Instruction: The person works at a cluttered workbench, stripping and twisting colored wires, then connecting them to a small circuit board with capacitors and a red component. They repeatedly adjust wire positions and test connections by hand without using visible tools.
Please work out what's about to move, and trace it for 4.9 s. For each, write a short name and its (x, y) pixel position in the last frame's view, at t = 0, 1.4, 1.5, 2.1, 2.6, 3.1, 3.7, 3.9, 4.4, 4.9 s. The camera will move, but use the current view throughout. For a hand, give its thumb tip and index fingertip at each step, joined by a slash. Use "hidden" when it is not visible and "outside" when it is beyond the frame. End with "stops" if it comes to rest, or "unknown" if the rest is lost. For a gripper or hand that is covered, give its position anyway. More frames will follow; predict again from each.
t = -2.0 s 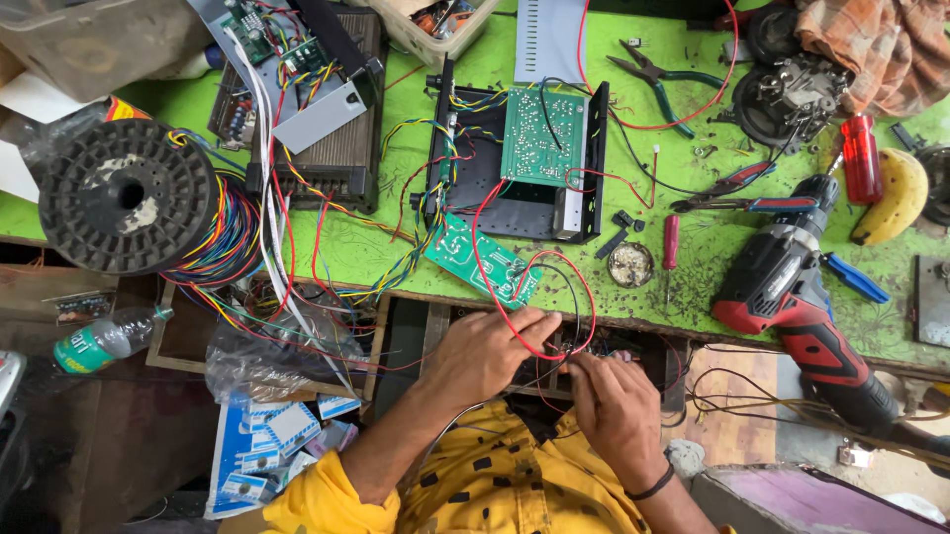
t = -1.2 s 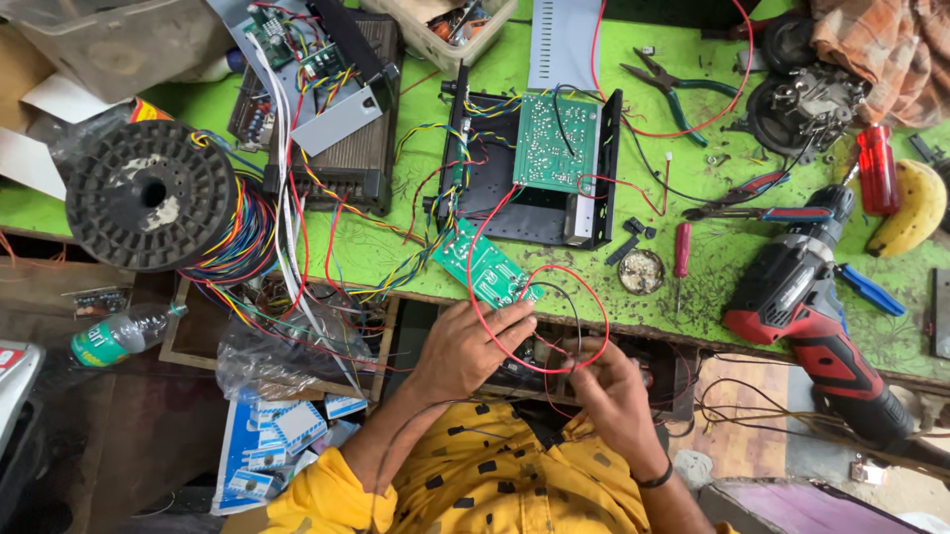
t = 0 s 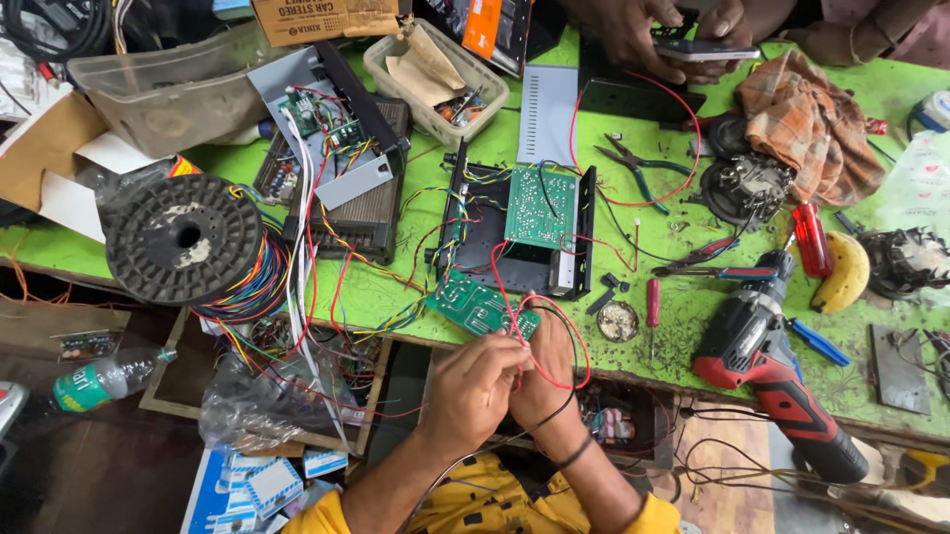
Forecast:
small circuit board with capacitors and red component: (481, 307) (503, 327) (503, 326) (491, 321) (496, 327) stops
thin red and black wire pair: (522, 371) (441, 419) (438, 422) (434, 403) (482, 373) (512, 374) (480, 378) (462, 384) (459, 395) (469, 387)
left hand: (524, 363)/(520, 354) (405, 346)/(425, 340) (404, 347)/(421, 339) (411, 330)/(417, 314) (467, 349)/(470, 338) (431, 305)/(430, 303) (460, 365)/(466, 359) (451, 372)/(458, 368) (459, 377)/(466, 376) (449, 366)/(451, 371)
right hand: (507, 348)/(531, 299) (504, 347)/(488, 286) (506, 342)/(493, 282) (479, 349)/(467, 288) (478, 360)/(481, 337) outside (482, 402)/(495, 375) (461, 392)/(466, 374) (468, 385)/(462, 389) (497, 395)/(490, 385)

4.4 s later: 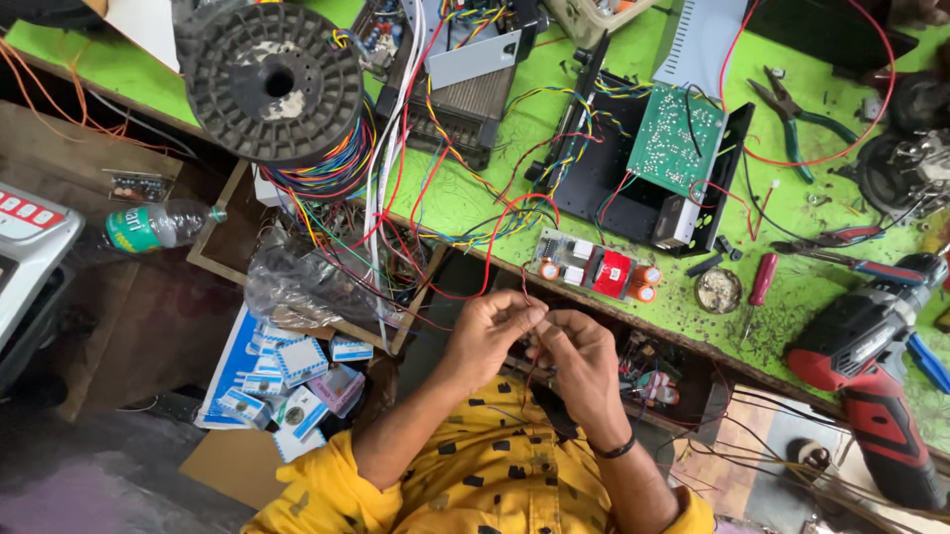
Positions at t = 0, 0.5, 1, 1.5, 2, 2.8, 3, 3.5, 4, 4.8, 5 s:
thin red and black wire pair: (534, 329) (550, 325) (590, 345) (572, 341) (550, 324) (549, 347) (545, 323) (543, 327) (547, 354) (543, 324) (547, 328)
left hand: (541, 311)/(546, 312) (533, 298)/(531, 303) (533, 288)/(529, 295) (544, 304)/(540, 311) (542, 315)/(539, 316) (527, 313)/(527, 318) (534, 315)/(533, 318) (539, 326)/(536, 327) (507, 300)/(497, 304) (537, 315)/(535, 319) (537, 321)/(535, 323)
right hand: (546, 322)/(536, 324) (583, 341)/(572, 328) (715, 436)/(662, 425) (580, 401)/(614, 368) (555, 334)/(559, 326) (573, 326)/(573, 316) (544, 350)/(558, 320) (552, 330)/(546, 343) (590, 423)/(575, 413) (538, 344)/(551, 314) (549, 339)/(555, 339)

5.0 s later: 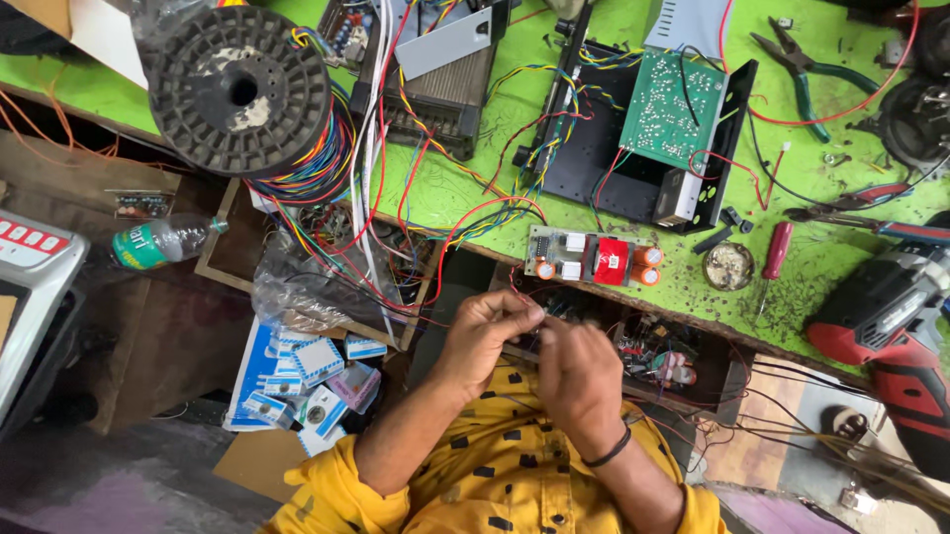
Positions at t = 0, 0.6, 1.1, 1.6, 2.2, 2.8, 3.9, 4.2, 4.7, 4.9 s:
thin red and black wire pair: (546, 319) (543, 329) (539, 330) (546, 369) (555, 361) (550, 332) (537, 334) (545, 335) (534, 356) (534, 367)
left hand: (536, 313)/(534, 314) (535, 321)/(532, 329) (532, 321)/(532, 324) (497, 287)/(499, 296) (495, 287)/(501, 296) (517, 305)/(522, 313) (528, 323)/(534, 327) (538, 338)/(535, 338) (502, 309)/(501, 314) (487, 288)/(487, 292)
right hand: (548, 330)/(555, 330) (548, 342)/(558, 344) (551, 338)/(542, 348) (640, 443)/(632, 454) (603, 410)/(605, 405) (532, 384)/(568, 348) (551, 333)/(545, 358) (554, 339)/(548, 346) (571, 417)/(549, 394) (586, 408)/(574, 396)

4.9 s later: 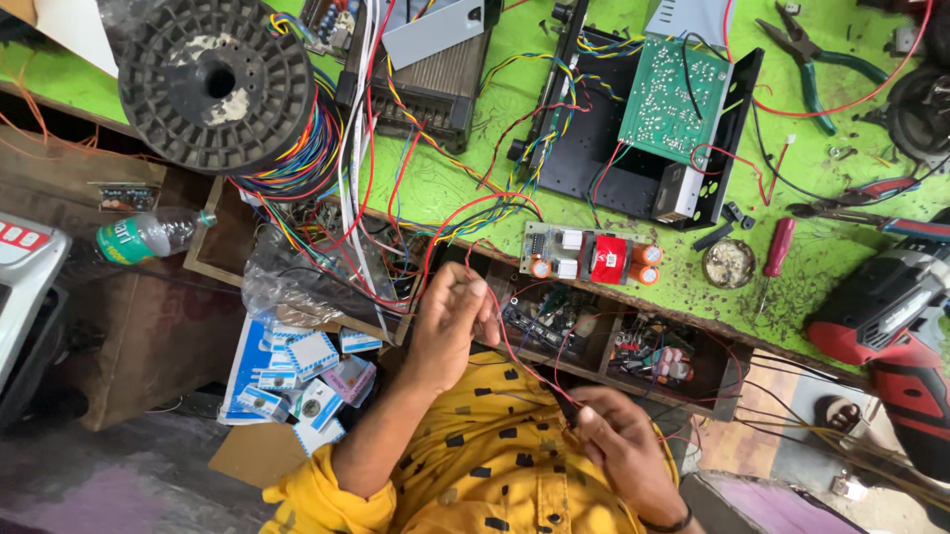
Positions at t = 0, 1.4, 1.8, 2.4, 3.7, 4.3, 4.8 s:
thin red and black wire pair: (528, 368) (546, 353) (546, 375) (551, 341) (550, 380) (545, 340) (544, 349)
left hand: (481, 288)/(480, 291) (496, 310)/(502, 318) (488, 313)/(495, 323) (543, 341)/(548, 345) (521, 323)/(526, 328) (532, 338)/(537, 341) (540, 351)/(534, 347)
right hand: (582, 408)/(570, 396) (578, 389)/(582, 395) (583, 436)/(588, 407) (557, 363)/(564, 337) (602, 382)/(588, 372) (555, 366)/(555, 346) (551, 354)/(539, 382)

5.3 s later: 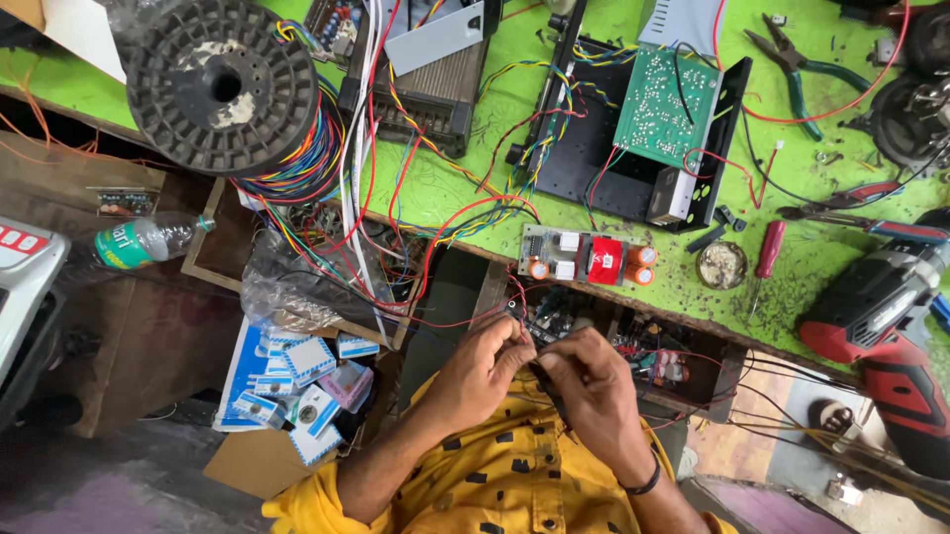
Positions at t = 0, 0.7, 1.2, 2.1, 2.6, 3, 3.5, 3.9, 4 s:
thin red and black wire pair: (534, 357) (536, 359) (571, 347) (581, 350) (584, 374) (589, 372) (575, 388) (622, 387) (620, 370)
left hand: (533, 348)/(520, 349) (532, 358)/(523, 363) (536, 325)/(539, 336) (548, 319)/(532, 320) (568, 370)/(580, 358) (570, 362)/(582, 342) (563, 409)/(553, 393) (523, 306)/(509, 304) (530, 312)/(515, 311)
right hand: (545, 357)/(548, 352) (553, 371)/(555, 364) (565, 399)/(612, 367) (603, 376)/(589, 392) (599, 383)/(585, 397) (607, 377)/(589, 398) (591, 400)/(591, 390) (705, 460)/(691, 460) (705, 463)/(681, 452)

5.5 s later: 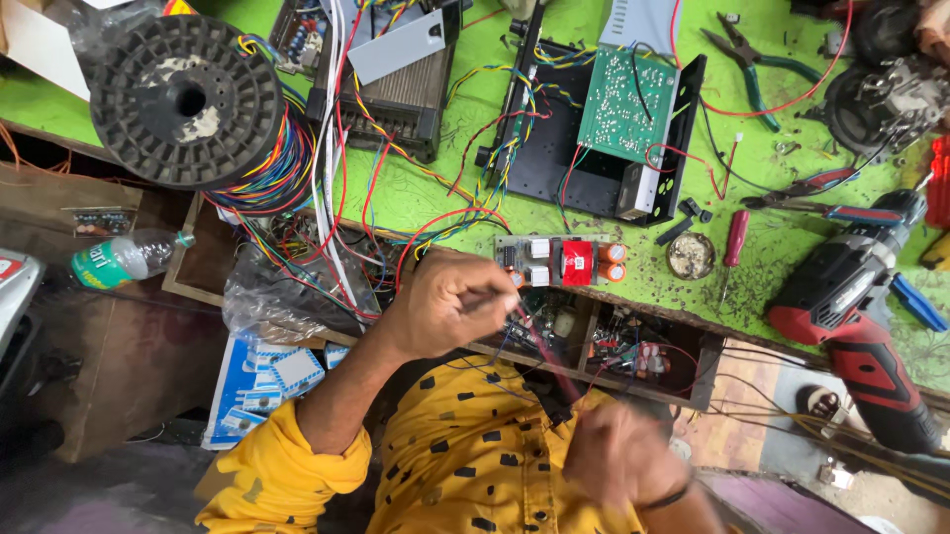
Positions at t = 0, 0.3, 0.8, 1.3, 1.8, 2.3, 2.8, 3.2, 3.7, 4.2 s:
thin red and black wire pair: (551, 359) (542, 336) (539, 344) (558, 340) (547, 354) (578, 327) (551, 354) (571, 352) (558, 342) (565, 318)
left hand: (512, 302)/(504, 304) (515, 317)/(507, 309) (533, 340)/(520, 330) (541, 307)/(528, 298) (536, 331)/(518, 322) (544, 326)/(530, 316) (536, 309)/(525, 297) (540, 310)/(530, 299) (536, 306)/(521, 296) (518, 284)/(513, 276)
right hand: (615, 450)/(619, 469) (603, 367)/(557, 348) (543, 355)/(547, 340) (555, 395)/(557, 396) (556, 360)/(554, 370) (573, 447)/(564, 413) (558, 460)/(563, 419) (659, 476)/(639, 438) (579, 429)/(592, 420) (602, 364)/(608, 353)

